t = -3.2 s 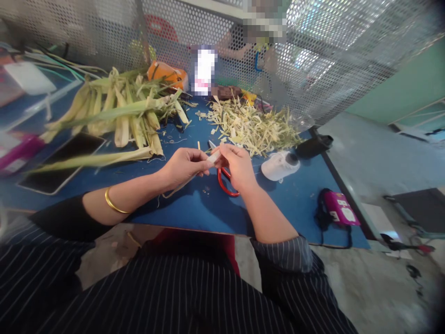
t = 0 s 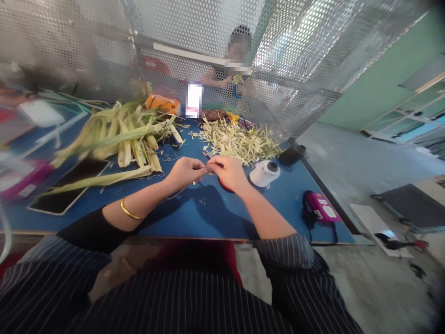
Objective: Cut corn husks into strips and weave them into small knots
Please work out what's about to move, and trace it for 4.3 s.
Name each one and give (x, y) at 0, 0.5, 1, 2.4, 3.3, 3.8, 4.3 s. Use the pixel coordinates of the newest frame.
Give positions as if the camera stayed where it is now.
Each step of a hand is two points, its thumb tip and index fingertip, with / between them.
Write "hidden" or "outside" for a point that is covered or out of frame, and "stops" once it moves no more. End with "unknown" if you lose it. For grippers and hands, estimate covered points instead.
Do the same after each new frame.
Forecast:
pale tapered corn husk strip: (206, 169) (204, 167) (198, 152) (199, 175) (204, 180) (201, 174) (201, 175)
left hand: (209, 171)/(205, 177) (202, 168)/(199, 172) (188, 146)/(184, 151) (212, 168)/(208, 169) (215, 172)/(212, 172) stops
right hand: (208, 166)/(206, 169) (215, 165)/(211, 161) (223, 166)/(218, 160) (211, 173)/(210, 173) (212, 173)/(215, 167) (212, 172)/(220, 170) (214, 172)/(218, 170)

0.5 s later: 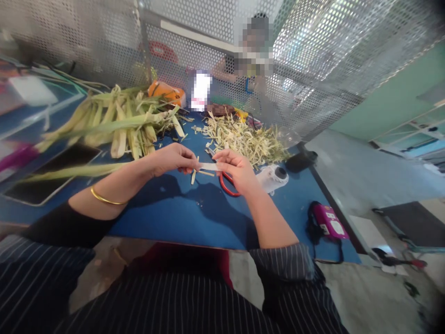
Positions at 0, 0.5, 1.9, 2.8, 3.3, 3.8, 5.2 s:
pale tapered corn husk strip: (205, 166) (200, 149) (198, 175) (203, 181) (200, 174) (201, 175) (206, 177)
left hand: (203, 168)/(198, 172) (189, 141)/(184, 146) (214, 169)/(209, 169) (217, 174)/(213, 172) stops
right hand: (217, 165)/(214, 161) (226, 168)/(221, 160) (212, 173)/(211, 174) (213, 174)/(217, 168) (213, 173)/(222, 171) (215, 174)/(220, 172) (216, 172)/(217, 170)

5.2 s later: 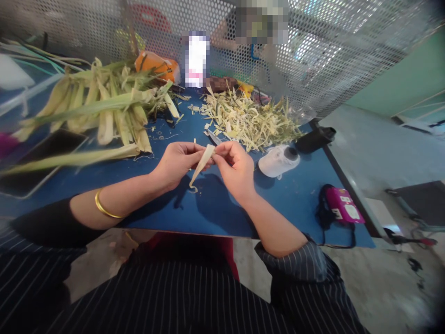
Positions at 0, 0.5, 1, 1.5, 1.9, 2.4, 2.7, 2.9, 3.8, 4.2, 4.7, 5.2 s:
pale tapered corn husk strip: (202, 161) (201, 162) (198, 160) (192, 153) (191, 154) (209, 166) (217, 166) (217, 167) (215, 168) (194, 160) (213, 166) (216, 168)
left hand: (216, 154)/(213, 157) (216, 159)/(209, 160) (216, 156)/(212, 158) (207, 152)/(209, 153) (206, 154)/(209, 156) (212, 154)/(211, 158) (211, 156)/(211, 157) (212, 156)/(212, 157) (215, 158)/(211, 157) (206, 154)/(208, 155) (212, 154)/(211, 155) (212, 159)/(211, 160)

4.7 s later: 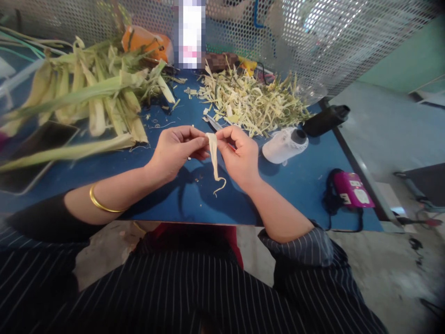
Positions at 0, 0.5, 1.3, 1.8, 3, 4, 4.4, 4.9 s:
pale tapered corn husk strip: (213, 153) (217, 156) (191, 134) (213, 130) (211, 132) (205, 125) (205, 143) (207, 126)
right hand: (215, 139)/(215, 143) (213, 138)/(220, 135) (215, 141)/(211, 147) (212, 144)/(216, 147) (215, 142)/(216, 144) (215, 142)/(211, 145) (213, 141)/(217, 143) (212, 142)/(214, 141)

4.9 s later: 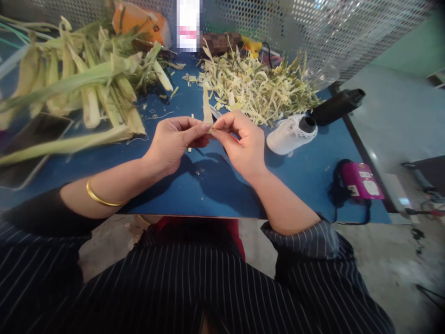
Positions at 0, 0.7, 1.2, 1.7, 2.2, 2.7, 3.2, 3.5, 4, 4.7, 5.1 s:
pale tapered corn husk strip: (207, 113) (212, 117) (213, 117) (212, 118) (220, 129) (213, 120) (212, 121) (209, 120) (208, 122) (212, 135) (209, 125)
left hand: (214, 124)/(208, 132) (213, 129)/(211, 131) (211, 127)/(210, 132) (209, 131)/(209, 131) (210, 133)/(211, 132) (210, 131)/(209, 133) (208, 131)/(207, 130) (212, 127)/(206, 133) (212, 130)/(207, 132) (212, 135)/(212, 134) (212, 128)/(209, 130)
right hand: (213, 131)/(215, 131) (216, 130)/(217, 136) (215, 129)/(216, 130) (214, 133)/(212, 135) (214, 129)/(219, 135) (214, 130)/(217, 131) (215, 130)/(214, 135) (212, 132)/(214, 137) (213, 132)/(213, 140) (212, 134)/(217, 136) (213, 132)/(214, 132)

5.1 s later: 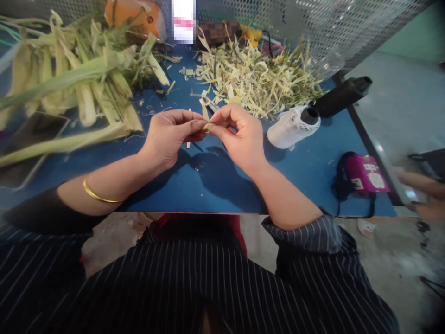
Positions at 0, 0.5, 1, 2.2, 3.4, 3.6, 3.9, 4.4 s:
scissors with red and yellow handles: (216, 109) (216, 109) (216, 109) (216, 109) (227, 107) (220, 111) (219, 114) (217, 117)
pale tapered corn husk strip: (206, 119) (208, 118) (216, 120) (215, 122) (180, 69) (179, 68) (187, 81) (192, 84)
left hand: (209, 122)/(206, 124) (208, 125)/(206, 125) (211, 129)/(211, 128) (211, 119)/(205, 125) (179, 73)/(177, 77) (179, 73)/(176, 76) (188, 81)/(186, 82) (192, 85)/(189, 87)
right hand: (210, 126)/(212, 126) (213, 125)/(212, 130) (210, 123)/(214, 122) (211, 123)/(210, 128) (219, 127)/(227, 105) (216, 137)/(222, 111) (213, 135)/(219, 113) (214, 130)/(215, 116)

